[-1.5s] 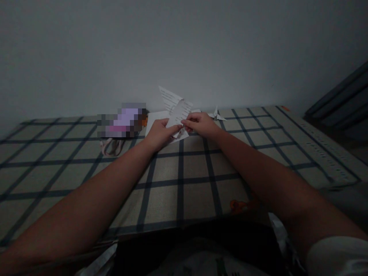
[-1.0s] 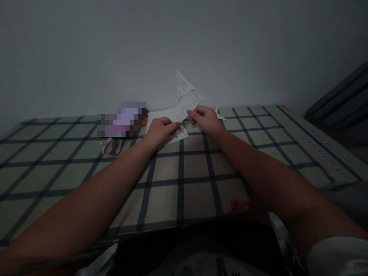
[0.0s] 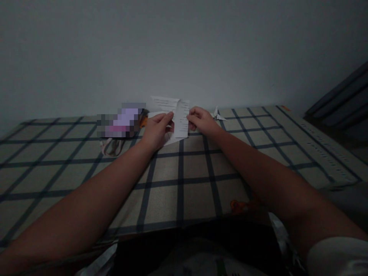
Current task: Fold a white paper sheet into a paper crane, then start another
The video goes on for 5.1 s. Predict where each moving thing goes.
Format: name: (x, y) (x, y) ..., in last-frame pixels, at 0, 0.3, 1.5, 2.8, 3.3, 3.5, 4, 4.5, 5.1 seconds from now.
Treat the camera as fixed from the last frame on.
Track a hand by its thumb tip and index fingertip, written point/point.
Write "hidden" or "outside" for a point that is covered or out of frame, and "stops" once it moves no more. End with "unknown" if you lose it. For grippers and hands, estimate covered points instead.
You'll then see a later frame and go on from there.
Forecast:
white printed paper sheet: (177, 112) (179, 119) (180, 131) (181, 128) (181, 131) (182, 130) (182, 126) (175, 130) (176, 131)
left hand: (175, 113)/(174, 121) (182, 122)/(179, 124) (180, 118)/(182, 117) (176, 119)/(178, 119) (181, 123)/(179, 124) (182, 124)/(180, 127) (179, 121)/(177, 125) (174, 119)/(173, 122) (181, 122)/(179, 121)
right hand: (186, 117)/(190, 118) (185, 108)/(192, 114) (183, 120)/(181, 120) (184, 111)/(188, 116) (180, 116)/(183, 117) (182, 114)/(184, 116) (183, 111)/(186, 107) (186, 125)/(185, 122) (184, 116)/(186, 120)

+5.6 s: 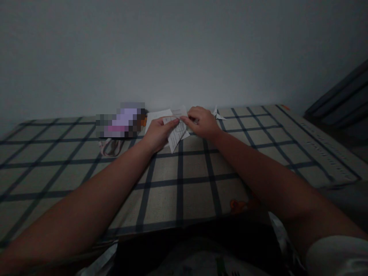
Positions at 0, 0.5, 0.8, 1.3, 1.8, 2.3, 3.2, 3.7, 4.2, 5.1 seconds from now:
narrow white paper strip: hidden hidden (188, 111) (181, 110) (184, 115) (181, 106) (195, 105) (200, 105) (198, 116) (198, 123)
left hand: (181, 120)/(180, 121) (183, 123)/(182, 124) (182, 124)/(182, 124) (179, 120)/(177, 119) (172, 115)/(182, 115) (180, 124)/(181, 113) (181, 128)/(185, 114) (173, 122)/(174, 109) (170, 119)/(170, 107) (171, 120)/(170, 107)
right hand: (181, 118)/(190, 125) (182, 112)/(190, 119) (186, 106)/(192, 115) (187, 116)/(187, 116) (184, 117)/(183, 117) (184, 115)/(189, 123) (195, 102)/(198, 111) (203, 103)/(200, 105) (202, 118)/(200, 111) (191, 123)/(193, 122)

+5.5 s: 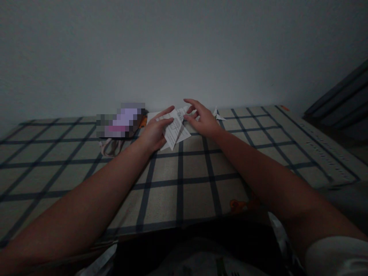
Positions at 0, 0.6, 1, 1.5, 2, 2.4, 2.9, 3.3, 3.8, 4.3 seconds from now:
white printed paper sheet: (175, 126) (178, 119) (178, 117) (174, 114) (178, 111) (178, 110) (173, 112) (177, 115) (176, 113) (179, 116)
left hand: (174, 120)/(173, 107) (175, 117)/(178, 113) (171, 111)/(178, 110) (184, 123)/(180, 113) (167, 109)/(172, 113) (164, 110)/(171, 108) (165, 110)/(170, 108) (169, 108)/(174, 109) (183, 124)/(177, 113) (183, 121)/(181, 116)
right hand: (185, 116)/(184, 101) (191, 107)/(193, 93) (181, 124)/(180, 111) (178, 128)/(176, 115) (189, 108)/(190, 112) (195, 105)/(194, 103) (189, 125)/(177, 113) (183, 129)/(174, 118) (182, 122)/(175, 120) (181, 118)/(189, 126)

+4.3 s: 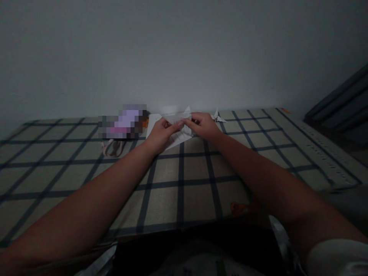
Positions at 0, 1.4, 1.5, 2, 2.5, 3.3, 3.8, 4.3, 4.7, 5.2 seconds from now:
left hand: (184, 123)/(182, 118) (182, 121)/(182, 115) (182, 120)/(182, 116) (183, 122)/(182, 119) (182, 122)/(182, 118) (182, 121)/(180, 123) (181, 118)/(178, 124) (174, 114)/(173, 119) (169, 110)/(167, 116) (164, 110)/(162, 114)
right hand: (182, 120)/(190, 128) (181, 119)/(183, 111) (181, 118)/(184, 116) (182, 115)/(189, 121) (184, 114)/(187, 120) (188, 108)/(191, 117) (191, 105)/(194, 114) (188, 108)/(192, 116) (187, 109)/(191, 118) (187, 112)/(190, 119)

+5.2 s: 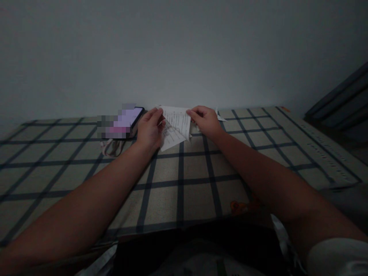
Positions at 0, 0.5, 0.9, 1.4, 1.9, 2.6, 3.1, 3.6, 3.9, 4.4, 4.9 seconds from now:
white printed paper sheet: (178, 120) (178, 121) (180, 115) (179, 117) (180, 118) (183, 109) (187, 106) (192, 102) (186, 110) (183, 113) (180, 112)
left hand: (163, 108)/(160, 113) (153, 107)/(154, 113) (182, 119)/(179, 124) (179, 121)/(177, 124) (179, 121)/(179, 123) (183, 121)/(183, 126) (183, 123)/(183, 125) (183, 125)/(183, 119) (180, 120)/(184, 119) (182, 121)/(183, 122) (177, 118)/(176, 120)
right hand: (186, 110)/(189, 118) (186, 110)/(190, 118) (188, 105)/(192, 114) (198, 97)/(194, 113) (184, 112)/(193, 125) (189, 105)/(197, 121) (194, 102)/(198, 117) (199, 98)/(202, 114) (191, 103)/(197, 119) (188, 106)/(196, 122) (188, 106)/(192, 120)

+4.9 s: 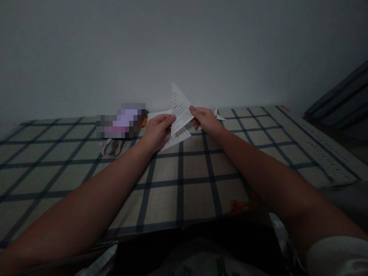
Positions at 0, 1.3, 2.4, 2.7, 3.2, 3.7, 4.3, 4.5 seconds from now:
white printed paper sheet: (180, 111) (180, 114) (176, 112) (177, 108) (179, 113) (178, 118) (176, 115) (171, 114)
left hand: (176, 118)/(176, 119) (177, 115)/(180, 114) (169, 116)/(166, 111) (167, 114)/(167, 109) (168, 110)/(166, 111) (159, 104)/(164, 106) (166, 115)/(161, 104) (164, 111)/(162, 105)
right hand: (188, 105)/(192, 120) (180, 118)/(188, 124) (189, 108)/(194, 113) (184, 118)/(185, 115) (187, 113)/(190, 112) (195, 118)/(186, 117) (191, 118)/(182, 115) (186, 116)/(185, 117)

